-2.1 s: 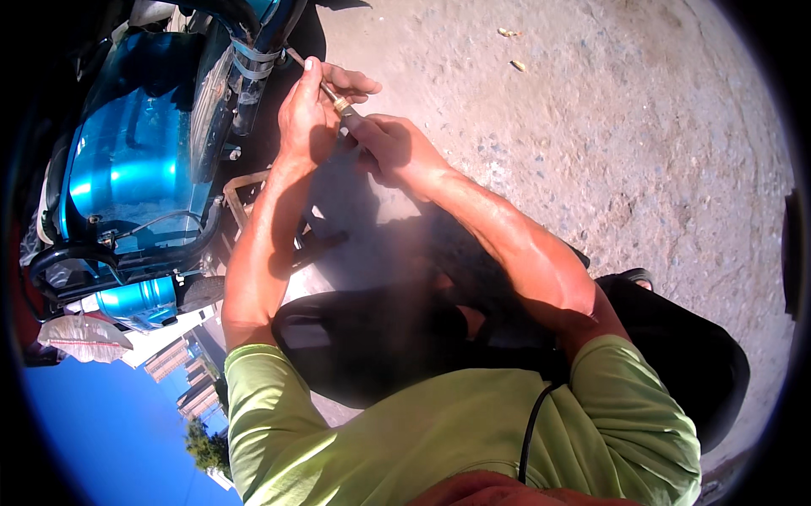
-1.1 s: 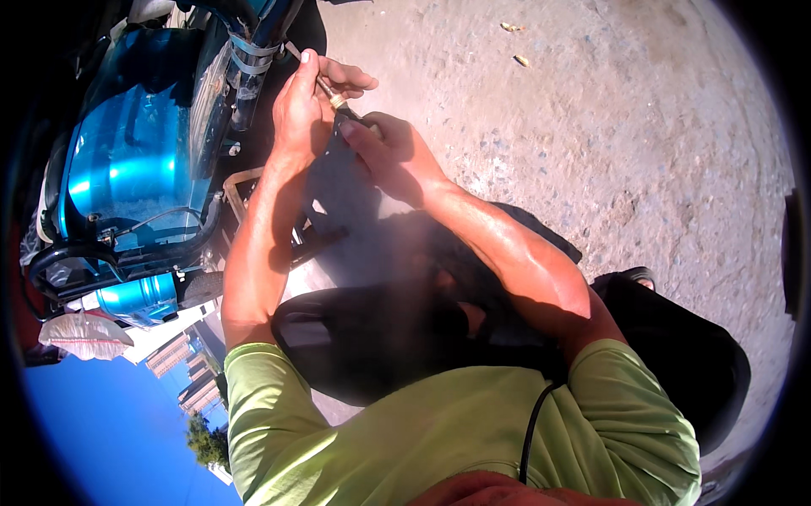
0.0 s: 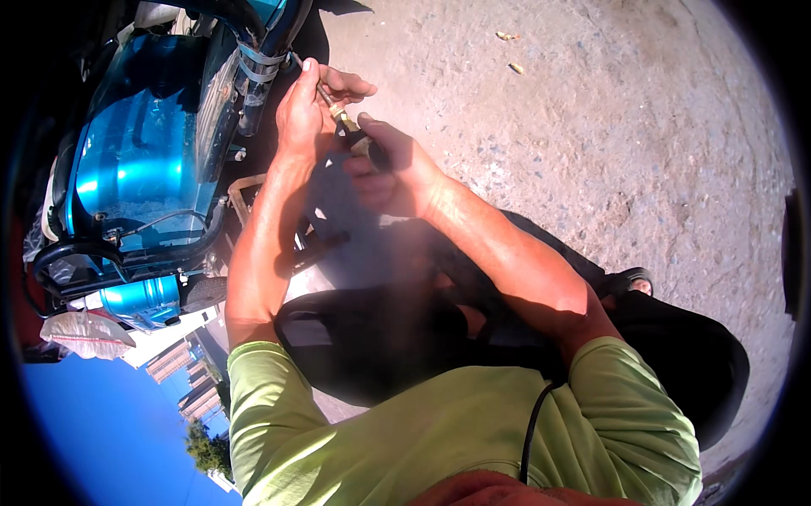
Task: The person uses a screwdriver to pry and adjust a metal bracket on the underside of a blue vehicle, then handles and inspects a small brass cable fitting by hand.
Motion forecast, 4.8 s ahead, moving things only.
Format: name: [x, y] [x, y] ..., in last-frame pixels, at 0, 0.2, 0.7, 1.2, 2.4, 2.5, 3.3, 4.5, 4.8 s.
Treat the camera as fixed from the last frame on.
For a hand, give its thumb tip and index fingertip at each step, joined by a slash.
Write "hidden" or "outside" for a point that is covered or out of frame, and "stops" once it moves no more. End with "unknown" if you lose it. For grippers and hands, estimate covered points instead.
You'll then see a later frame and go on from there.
right hand: [359, 123]/[338, 152] [349, 128]/[356, 146] [357, 129]/[341, 159] [382, 111]/[362, 136] [354, 131]/[348, 153] [358, 129]/[347, 152] [365, 125]/[349, 149] [372, 118]/[353, 143] [350, 137]/[358, 153]

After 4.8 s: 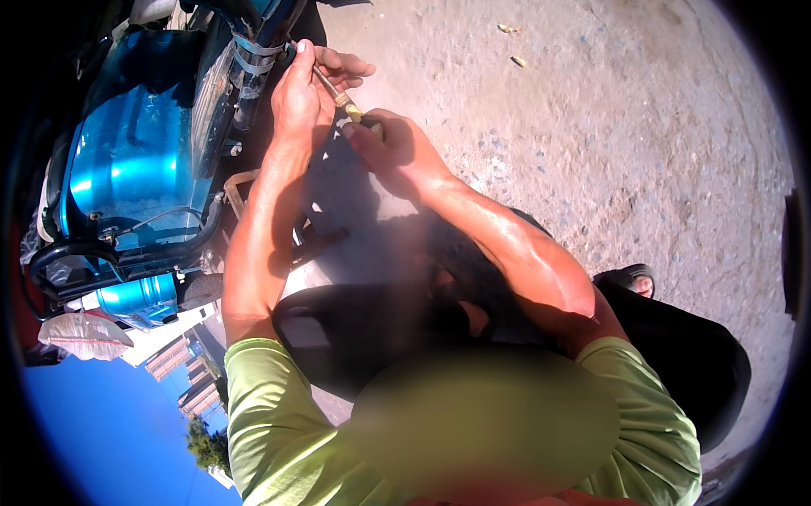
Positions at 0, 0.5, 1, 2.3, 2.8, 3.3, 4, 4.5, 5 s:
yellow and black handled screwdriver: [345, 102] [338, 106] [339, 106] [340, 105] [343, 105] [358, 97] [353, 101] [338, 109] [330, 111]
right hand: [352, 130]/[359, 146] [364, 120]/[339, 148] [361, 119]/[344, 145] [371, 113]/[345, 145] [355, 126]/[356, 143] [365, 125]/[373, 132] [358, 135]/[377, 143] [339, 138]/[347, 154] [335, 137]/[330, 159]

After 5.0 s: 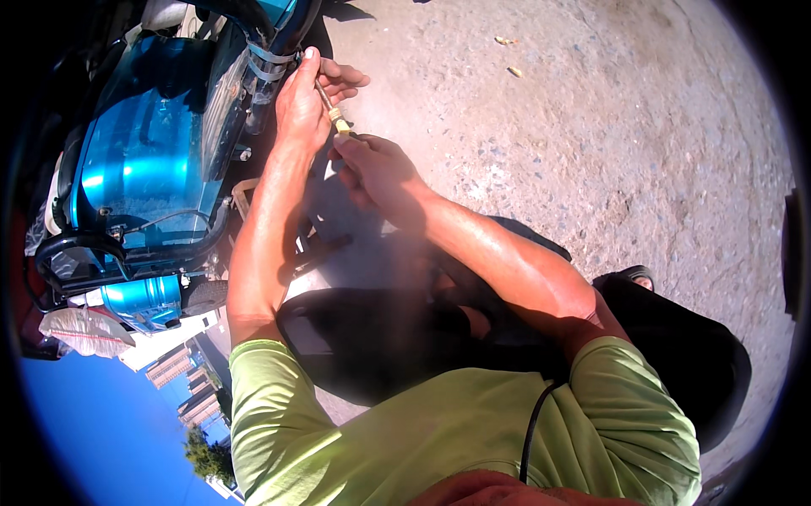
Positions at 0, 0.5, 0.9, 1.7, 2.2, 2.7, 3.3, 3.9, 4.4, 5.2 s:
right hand: [341, 140]/[336, 162] [359, 127]/[325, 147] [356, 129]/[325, 149] [353, 128]/[336, 153] [342, 138]/[340, 157] [348, 138]/[337, 163] [341, 139]/[332, 163] [352, 134]/[333, 158] [357, 132]/[331, 154] [367, 126]/[347, 149]

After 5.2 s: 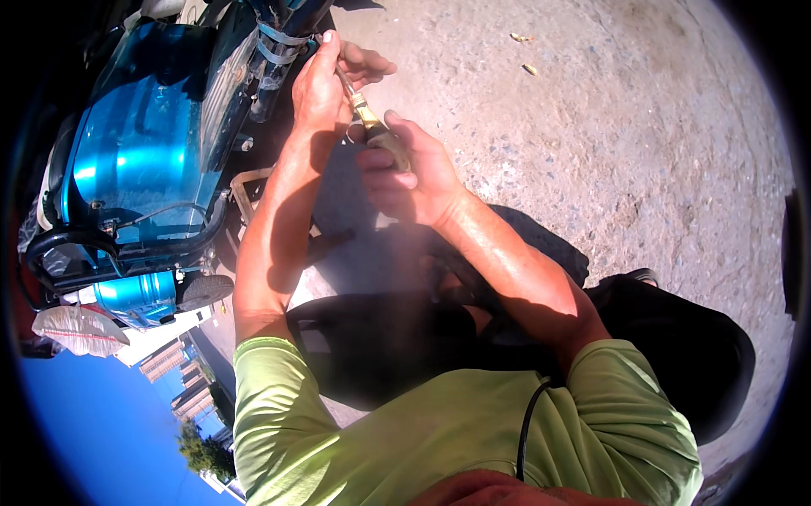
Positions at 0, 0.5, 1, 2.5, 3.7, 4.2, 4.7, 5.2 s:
yellow and black handled screwdriver: [359, 104] [357, 103] [364, 100] [535, 9] [607, 18] [615, 28] [619, 36] [612, 26]
left hand: [327, 38]/[354, 58] [323, 39]/[353, 59] [327, 37]/[357, 56] [234, 36]/[245, 42] [233, 90]/[228, 87] [216, 86]/[205, 78] [211, 98]/[203, 91] [214, 96]/[208, 89]
right hand: [385, 118]/[363, 141] [368, 125]/[356, 148] [373, 117]/[357, 150] [522, 28]/[528, 32] [602, 38]/[616, 31] [606, 48]/[620, 45] [612, 52]/[626, 46] [605, 45]/[620, 38]

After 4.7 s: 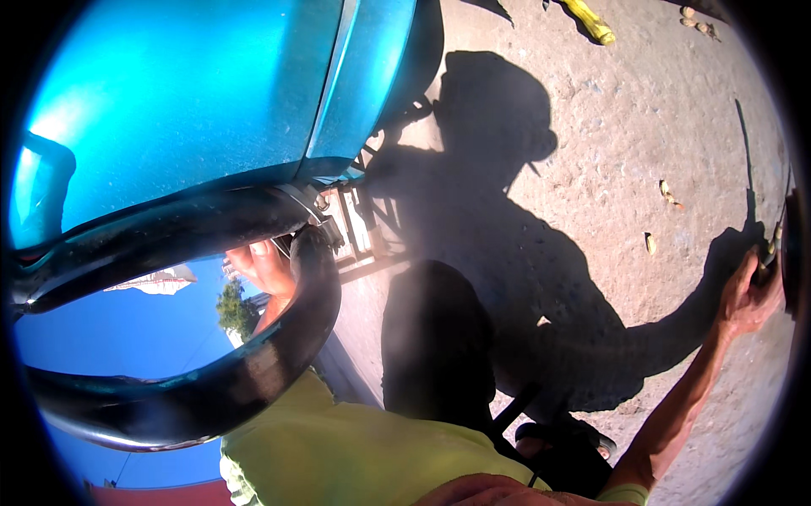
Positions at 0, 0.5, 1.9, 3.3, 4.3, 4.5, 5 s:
yellow and black handled screwdriver: [777, 235] [779, 222] [434, 300] [459, 290] [428, 193] [417, 189] [409, 211]
left hand: [247, 230]/[238, 206] [250, 225]/[244, 201] [389, 260]/[424, 236] [313, 225]/[300, 199] [273, 166]/[277, 137] [271, 169]/[275, 141] [271, 171]/[274, 144]
right hand: [757, 248]/[774, 251] [756, 238]/[775, 239] [433, 336]/[451, 292] [468, 327]/[472, 283] [385, 145]/[381, 146] [373, 146]/[373, 147] [356, 162]/[356, 164]

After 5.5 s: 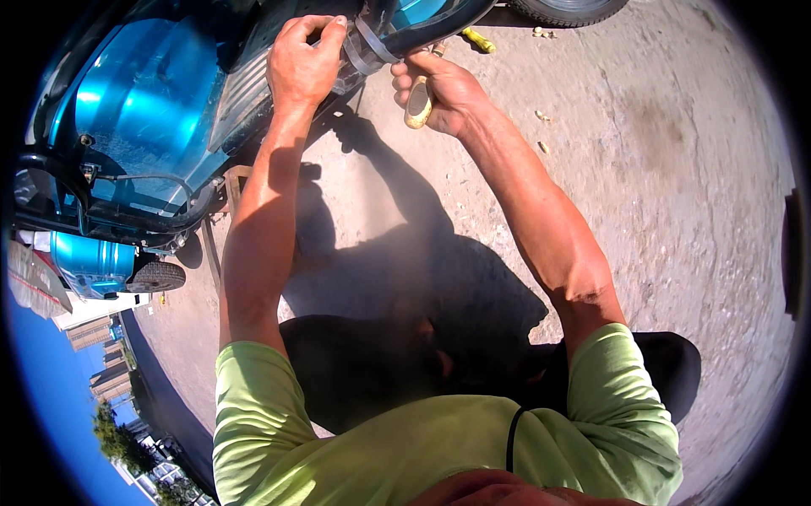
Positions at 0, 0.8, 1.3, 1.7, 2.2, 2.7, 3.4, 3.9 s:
yellow and black handled screwdriver: [421, 89] [459, 125] [547, 111] [590, 125] [591, 130] [591, 131] [530, 119] [487, 122]
left hand: [340, 23]/[330, 22] [327, 27]/[320, 23] [302, 24]/[301, 24] [295, 29]/[297, 28] [294, 30]/[301, 29] [294, 30]/[302, 28] stops
right hand: [411, 54]/[402, 57] [446, 137]/[447, 128] [538, 129]/[553, 109] [578, 137]/[590, 121] [580, 142]/[594, 123] [579, 145]/[593, 125] [538, 130]/[523, 123] [495, 157]/[479, 127]

